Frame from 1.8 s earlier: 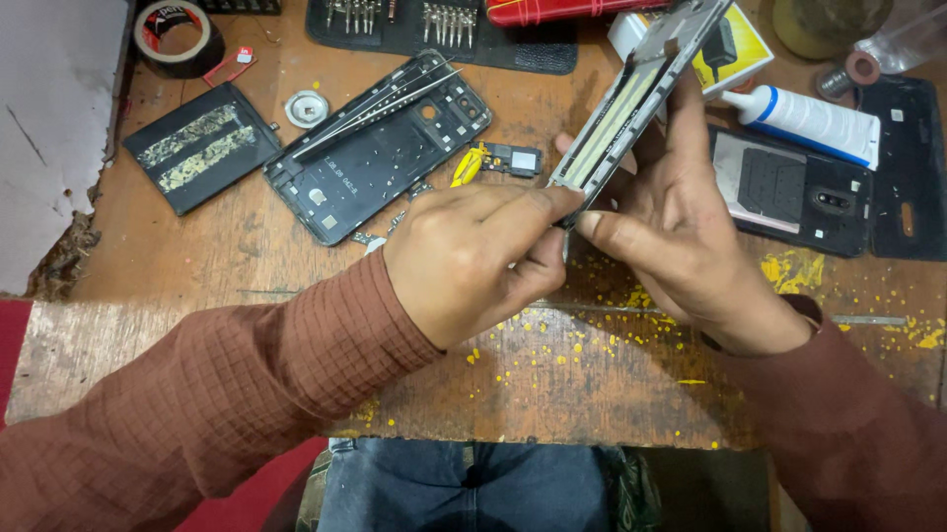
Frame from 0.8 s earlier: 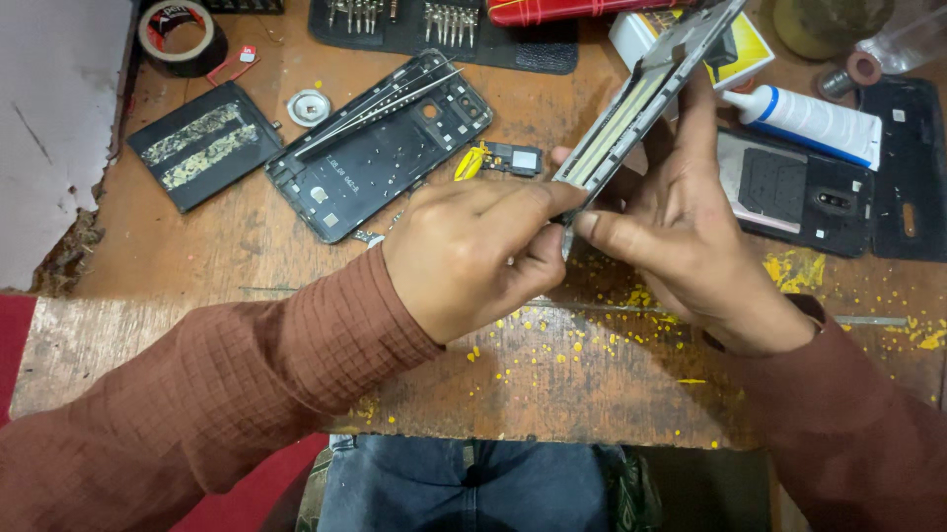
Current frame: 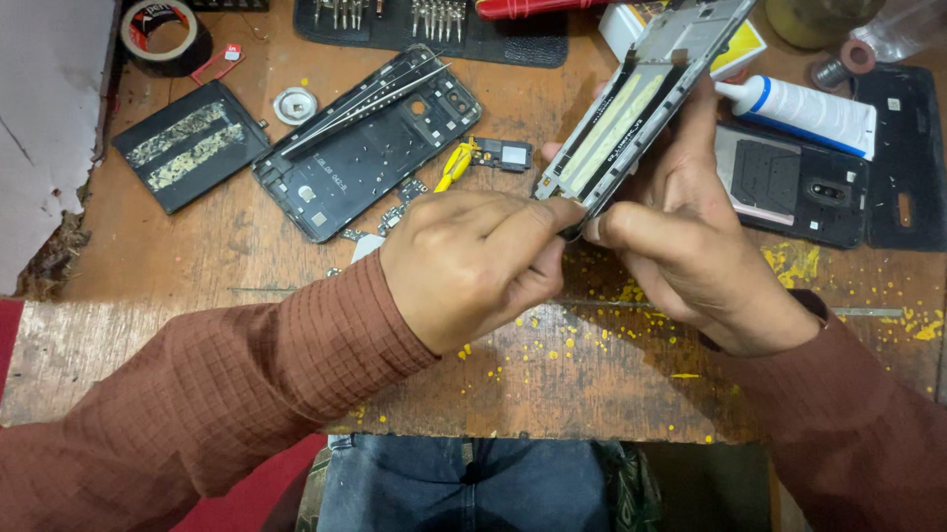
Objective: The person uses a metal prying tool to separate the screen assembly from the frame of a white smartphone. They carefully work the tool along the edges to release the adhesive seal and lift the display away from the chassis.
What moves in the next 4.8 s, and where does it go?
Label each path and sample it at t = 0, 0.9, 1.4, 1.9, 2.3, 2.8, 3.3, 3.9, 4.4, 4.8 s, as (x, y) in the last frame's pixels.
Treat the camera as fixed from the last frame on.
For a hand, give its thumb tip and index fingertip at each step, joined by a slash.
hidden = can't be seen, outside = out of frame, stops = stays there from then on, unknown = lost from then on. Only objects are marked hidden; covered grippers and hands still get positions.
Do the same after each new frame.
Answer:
white smartphone with exposed metal frame: (633, 109) (632, 109) (644, 101) (641, 107) (645, 106) (645, 113) (656, 111) stops
metal tweezers: (363, 108) (363, 108) (363, 108) (363, 108) (363, 108) (363, 108) (402, 73) (551, 223) (532, 222) (539, 224)
left hand: (550, 244)/(568, 212) (543, 238)/(577, 193) (548, 255)/(589, 199) (552, 241)/(577, 199) (549, 264)/(583, 217) (417, 129)/(414, 99) (357, 92)/(373, 75) (583, 230)/(567, 160) (566, 222)/(556, 190) (548, 241)/(559, 192)
right hand: (610, 222)/(676, 41) (612, 219)/(680, 43) (619, 209)/(691, 36) (616, 207)/(684, 46) (610, 214)/(682, 50) (623, 214)/(694, 47) (631, 211)/(706, 40) (634, 198)/(693, 50) (629, 207)/(695, 49) (611, 218)/(703, 50)

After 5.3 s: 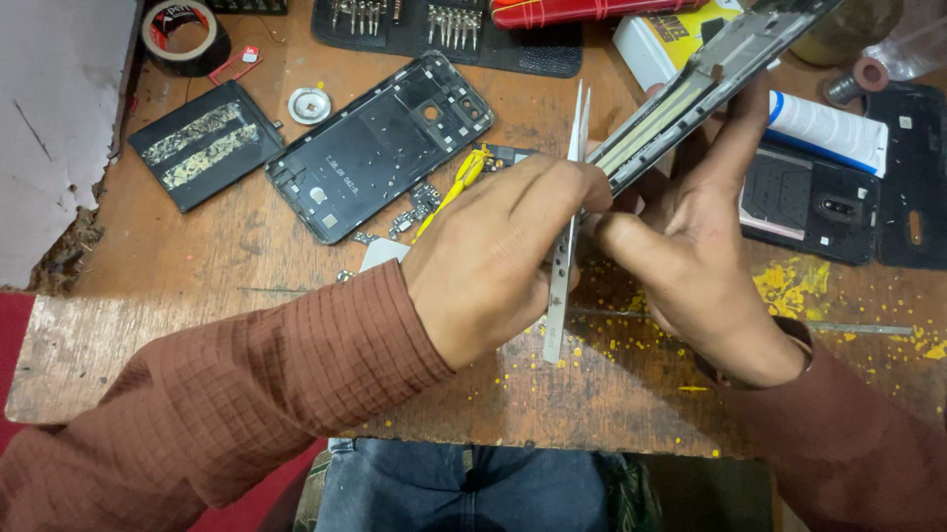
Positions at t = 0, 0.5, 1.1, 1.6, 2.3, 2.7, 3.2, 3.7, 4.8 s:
white smartphone with exposed metal frame: (690, 100) (686, 103) (685, 91) (681, 95) (692, 93) (695, 96) (706, 102) (722, 113) (714, 109)
metal tweezers: (567, 229) (564, 230) (561, 211) (555, 215) (564, 223) (564, 225) (575, 230) (552, 294) (547, 282)
left hand: (552, 247)/(583, 202) (562, 256)/(588, 192) (547, 227)/(583, 177) (536, 232)/(574, 175) (536, 241)/(581, 192) (540, 245)/(584, 198) (548, 244)/(600, 195) (551, 278)/(590, 239) (558, 294)/(558, 274)
right hand: (615, 223)/(749, 64) (623, 224)/(757, 57) (599, 225)/(764, 73) (590, 213)/(759, 71) (600, 225)/(762, 76) (608, 226)/(764, 78) (617, 209)/(752, 83) (671, 159)/(738, 68) (673, 152)/(741, 60)

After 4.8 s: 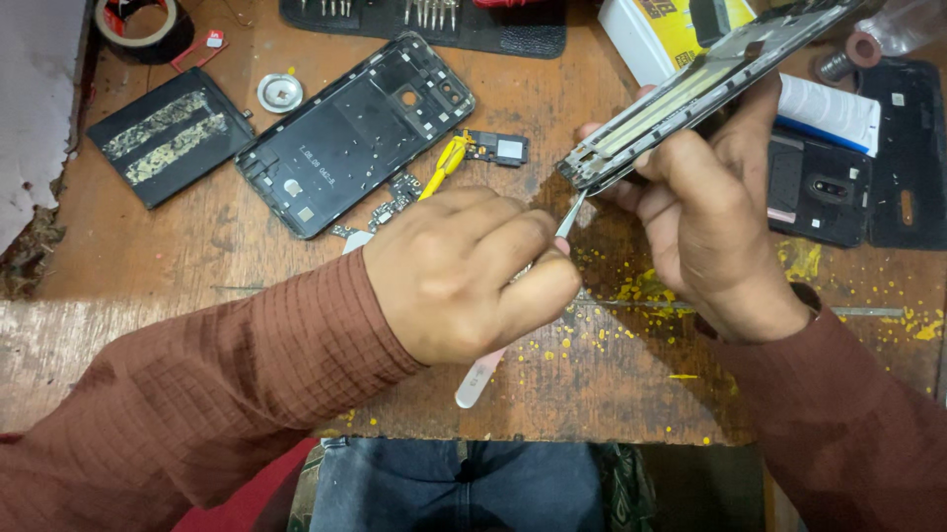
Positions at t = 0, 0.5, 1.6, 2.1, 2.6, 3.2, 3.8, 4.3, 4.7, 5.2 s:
white smartphone with exposed metal frame: (695, 98) (691, 96) (668, 110) (670, 110) (666, 113) (667, 114) (644, 126) (644, 133) (644, 130) (658, 124)
metal tweezers: (525, 278) (519, 286) (530, 292) (528, 298) (504, 304) (492, 309) (511, 259) (523, 263) (517, 260) (514, 255)
left hand: (541, 289)/(539, 269) (539, 283)/(518, 281) (530, 293)/(521, 295) (529, 309)/(508, 299) (518, 292)/(493, 287) (533, 291)/(492, 280) (586, 268)/(586, 194) (567, 258)/(574, 211) (565, 242)/(566, 196) (560, 232)/(570, 193)
right hand: (655, 142)/(721, 47) (677, 145)/(686, 57) (724, 156)/(652, 71) (724, 141)/(647, 74) (734, 141)/(643, 81) (726, 134)/(642, 78) (661, 200)/(616, 98) (652, 204)/(599, 111) (649, 198)/(603, 122) (643, 188)/(627, 106)

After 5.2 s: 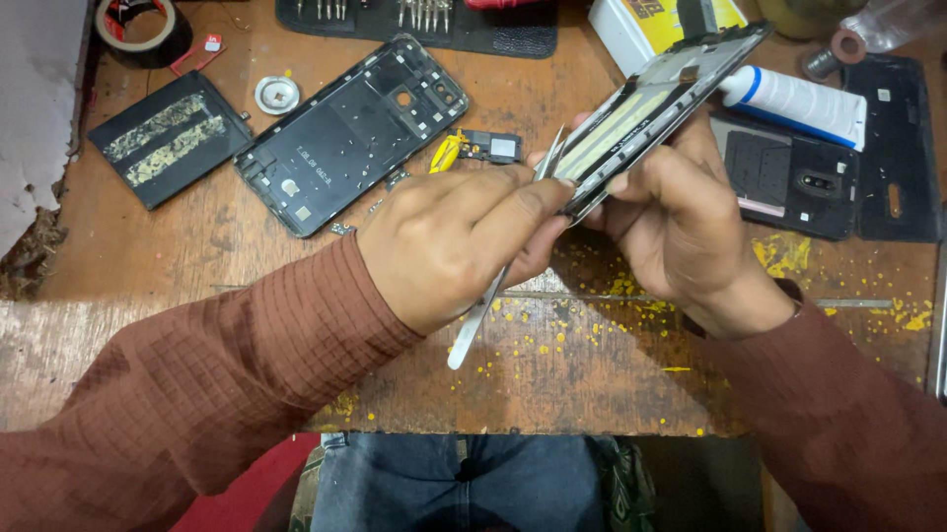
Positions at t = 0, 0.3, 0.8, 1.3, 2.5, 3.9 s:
white smartphone with exposed metal frame: (645, 118) (653, 111) (600, 85) (557, 105) (542, 131) (589, 217)
metal tweezers: (509, 248) (523, 247) (501, 219) (480, 222) (481, 237) (472, 230)
left hand: (554, 225)/(562, 187) (549, 241)/(569, 183) (556, 216)/(551, 150) (526, 203)/(519, 155) (545, 226)/(538, 200) (539, 227)/(513, 152)
right hand: (634, 181)/(616, 102) (623, 184)/(623, 78) (568, 235)/(626, 60) (544, 230)/(603, 66) (553, 233)/(528, 44) (621, 278)/(547, 138)

